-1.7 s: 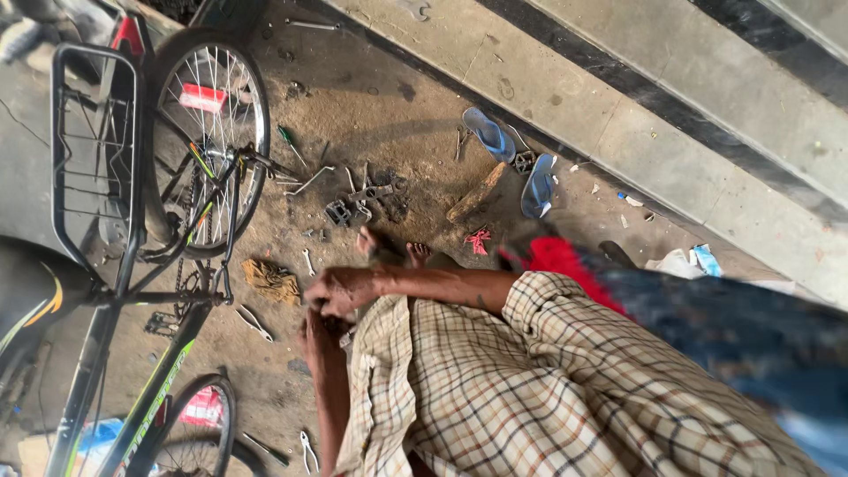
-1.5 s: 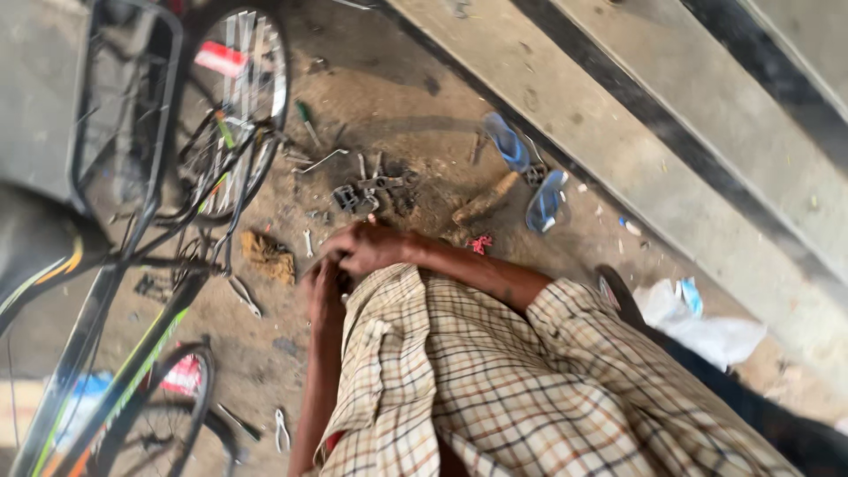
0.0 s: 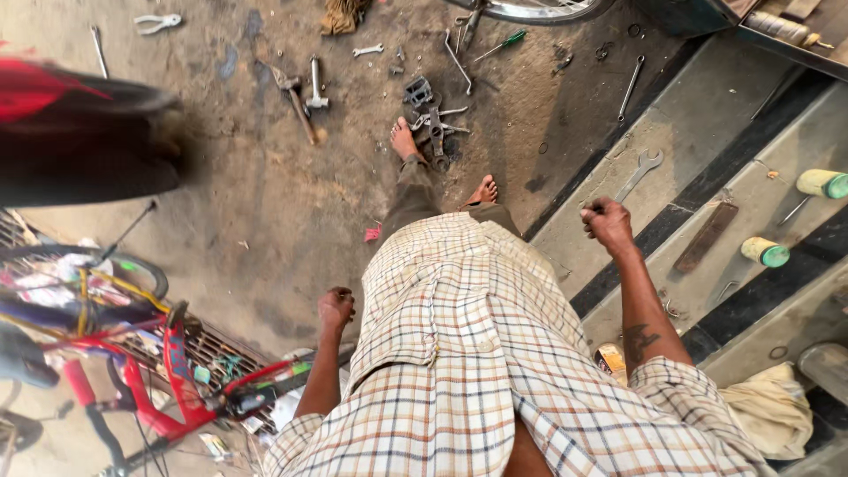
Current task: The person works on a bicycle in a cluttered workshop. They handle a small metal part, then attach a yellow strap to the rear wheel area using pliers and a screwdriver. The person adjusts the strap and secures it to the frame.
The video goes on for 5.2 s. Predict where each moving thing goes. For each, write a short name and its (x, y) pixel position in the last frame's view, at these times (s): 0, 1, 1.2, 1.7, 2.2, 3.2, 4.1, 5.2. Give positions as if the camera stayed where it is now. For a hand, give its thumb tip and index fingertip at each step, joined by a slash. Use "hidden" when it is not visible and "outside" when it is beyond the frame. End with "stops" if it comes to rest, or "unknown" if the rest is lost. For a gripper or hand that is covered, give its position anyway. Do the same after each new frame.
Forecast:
yellow metal strap clamp: hidden hidden hidden hidden hidden (451, 186) (409, 189) (149, 230)
small silver bolt: hidden hidden hidden (438, 117) (331, 195) (451, 189) (406, 196) (149, 240)
left hand: (351, 285)/(353, 281) (394, 299)/(397, 300) (390, 256)/(389, 253) (379, 208)/(380, 203) (340, 193)/(334, 185) (446, 190)/(443, 182) (407, 201)/(404, 195) (149, 239)/(146, 241)
right hand: (580, 209)/(582, 206) (591, 191)/(587, 191) (583, 217)/(581, 213) (456, 123)/(448, 120) (330, 201)/(323, 203) (451, 183)/(447, 189) (406, 186)/(403, 189) (140, 236)/(145, 236)

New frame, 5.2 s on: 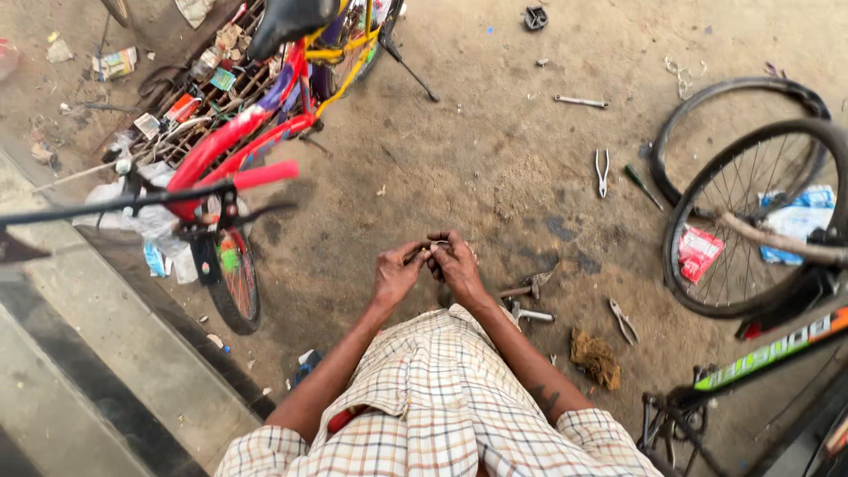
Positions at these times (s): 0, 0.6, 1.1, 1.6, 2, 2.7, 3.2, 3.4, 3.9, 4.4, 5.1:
red, yellow and purple bicycle: (272, 106) (301, 32) (302, 61) (298, 73) (304, 64) (303, 67) (303, 71) (303, 70) (298, 75) (307, 57) (313, 57)
yellow metal strap clamp: (437, 252) (443, 131) (413, 87) hidden hidden hidden hidden hidden hidden hidden hidden
small silver bolt: (427, 248) hidden hidden outside outside outside outside outside outside outside hidden
left hand: (428, 251)/(426, 241) (334, 8)/(330, 14) outside outside outside outside outside outside outside outside outside
right hand: (434, 245)/(430, 238) (440, 118)/(436, 124) (406, 77)/(402, 81) (366, 49)/(366, 52) (373, 64)/(371, 71) (372, 67)/(374, 67) (367, 63)/(376, 60) (370, 67)/(371, 66) (376, 70)/(373, 69) (381, 64)/(377, 65) (448, 90)/(449, 87)

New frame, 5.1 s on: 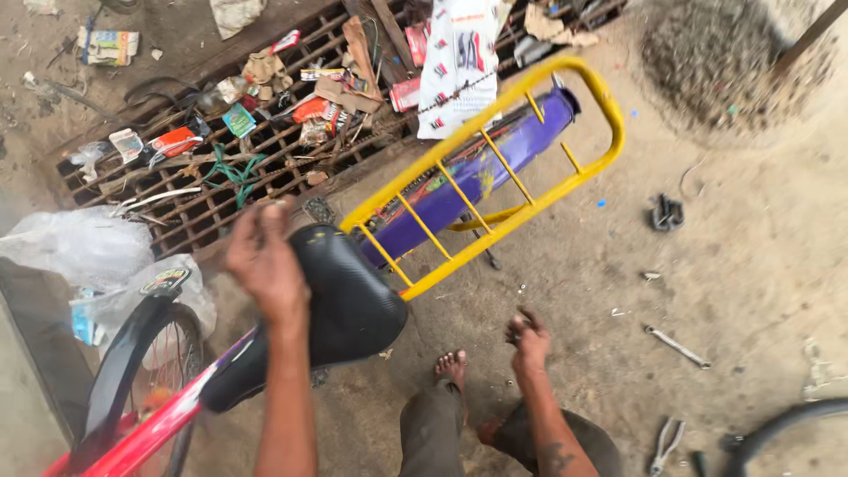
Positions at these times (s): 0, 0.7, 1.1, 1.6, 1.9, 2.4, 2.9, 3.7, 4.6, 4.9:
red, yellow and purple bicycle: (338, 291) (335, 273) (326, 289) (356, 320) (371, 312) (368, 329) (364, 323) stops
yellow metal strap clamp: hidden hidden hidden hidden hidden (443, 208) hidden hidden (426, 223) (426, 225)
left hand: (275, 206)/(280, 203) (297, 241)/(295, 240) (290, 264)/(286, 270) (310, 299)/(308, 305) (299, 321)/(297, 325) (314, 369)/(310, 369) (316, 359)/(312, 365) (316, 360)/(312, 364) (313, 358)/(307, 361) (310, 355)/(304, 359)
right hand: (516, 309)/(520, 297) (591, 89)/(589, 106) (593, 126)/(602, 157) (633, 197)/(638, 227) (509, 155)/(508, 164) (425, 221)/(431, 226) (433, 235)/(432, 230) (440, 225)/(438, 221) (424, 235)/(418, 230) (427, 240)/(415, 236)

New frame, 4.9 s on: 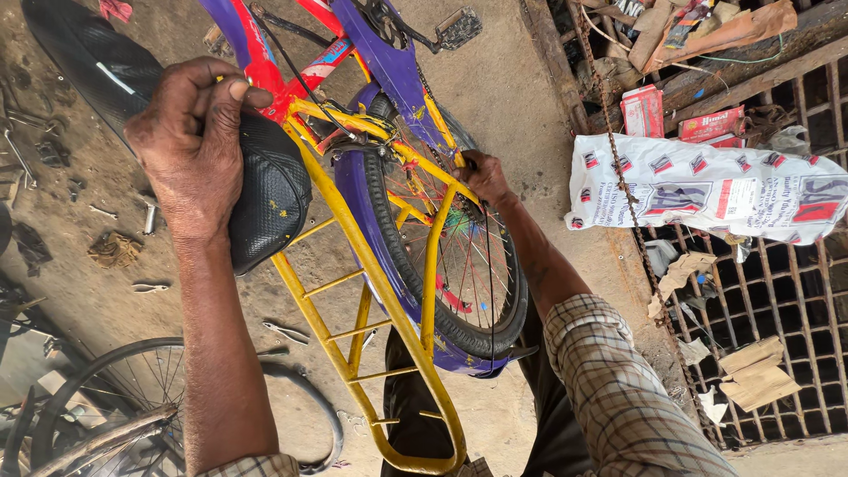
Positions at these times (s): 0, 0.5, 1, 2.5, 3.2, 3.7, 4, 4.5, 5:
red, yellow and purple bicycle: (318, 119) (335, 124) (328, 119) outside hidden hidden hidden hidden hidden
yellow metal strap clamp: (461, 160) (533, 157) (166, 394) outside outside outside outside outside outside
small silver bolt: (232, 80) (253, 64) hidden outside outside (48, 201) (61, 195) (92, 189) hidden
left hand: (242, 83)/(235, 74) (267, 68)/(261, 59) (198, 177)/(219, 157) outside outside (33, 199)/(44, 202) (44, 191)/(53, 193) (87, 206)/(87, 211) (71, 212)/(79, 207)
right hand: (443, 162)/(449, 145) (530, 177)/(534, 131) (132, 392)/(145, 328) outside outside outside outside outside outside

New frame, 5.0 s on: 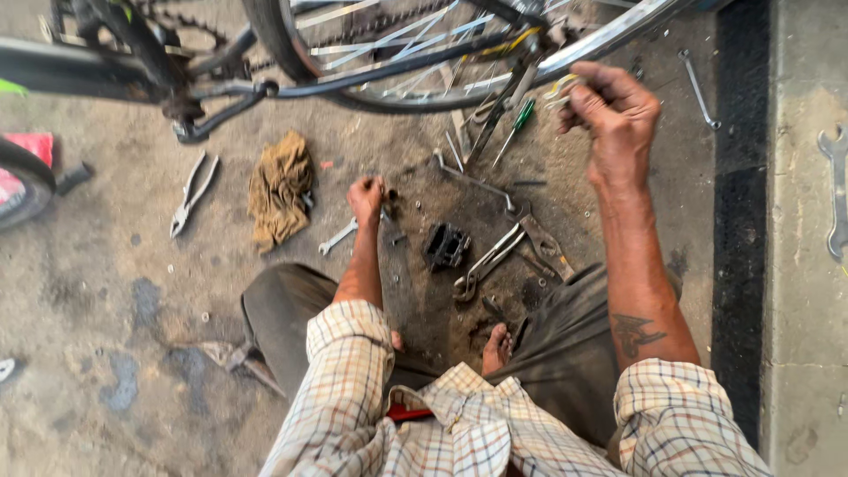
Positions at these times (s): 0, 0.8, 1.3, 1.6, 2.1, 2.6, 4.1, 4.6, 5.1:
yellow metal strap clamp: (567, 90) (519, 31) (493, 33) (488, 34) (481, 34) (460, 47) (480, 41) stops
left hand: (378, 165)/(383, 169) (443, 60)/(440, 35) (481, 45)/(478, 28) (477, 34)/(473, 23) (483, 42)/(479, 17) (461, 41)/(459, 20) unknown
right hand: (578, 89)/(577, 73) (513, 38)/(522, 32) (487, 45)/(500, 37) (484, 49)/(486, 44) (510, 59)/(500, 43) (476, 127)/(471, 114) (374, 178)/(373, 168) (374, 168)/(374, 161) (476, 159)/(474, 161)

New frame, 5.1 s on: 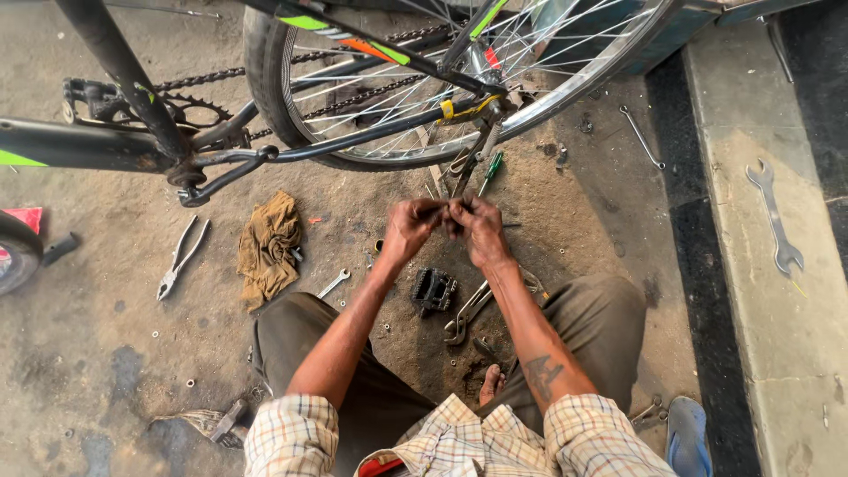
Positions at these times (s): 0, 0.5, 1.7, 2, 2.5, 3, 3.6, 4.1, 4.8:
yellow metal strap clamp: (448, 109) (448, 109) (448, 109) (448, 109) (452, 114) (459, 111) (458, 111) (426, 114) (422, 113)
small silver bolt: (443, 205) (439, 245) (473, 196) (461, 140) (452, 129) (459, 126) (457, 126) hidden hidden
left hand: (442, 213)/(446, 206) (440, 246)/(442, 243) (442, 184)/(446, 192) (420, 114)/(427, 109) (437, 118)/(445, 122) (442, 118)/(448, 120) (442, 118)/(445, 112) (410, 136)/(414, 134) (419, 121)/(428, 115)
right hand: (453, 209)/(451, 212) (447, 239)/(443, 239) (477, 199)/(476, 200) (465, 145)/(466, 141) (459, 133)/(460, 130) (463, 129)/(465, 126) (459, 131)/(461, 126) (428, 124)/(435, 128) (425, 132)/(427, 129)

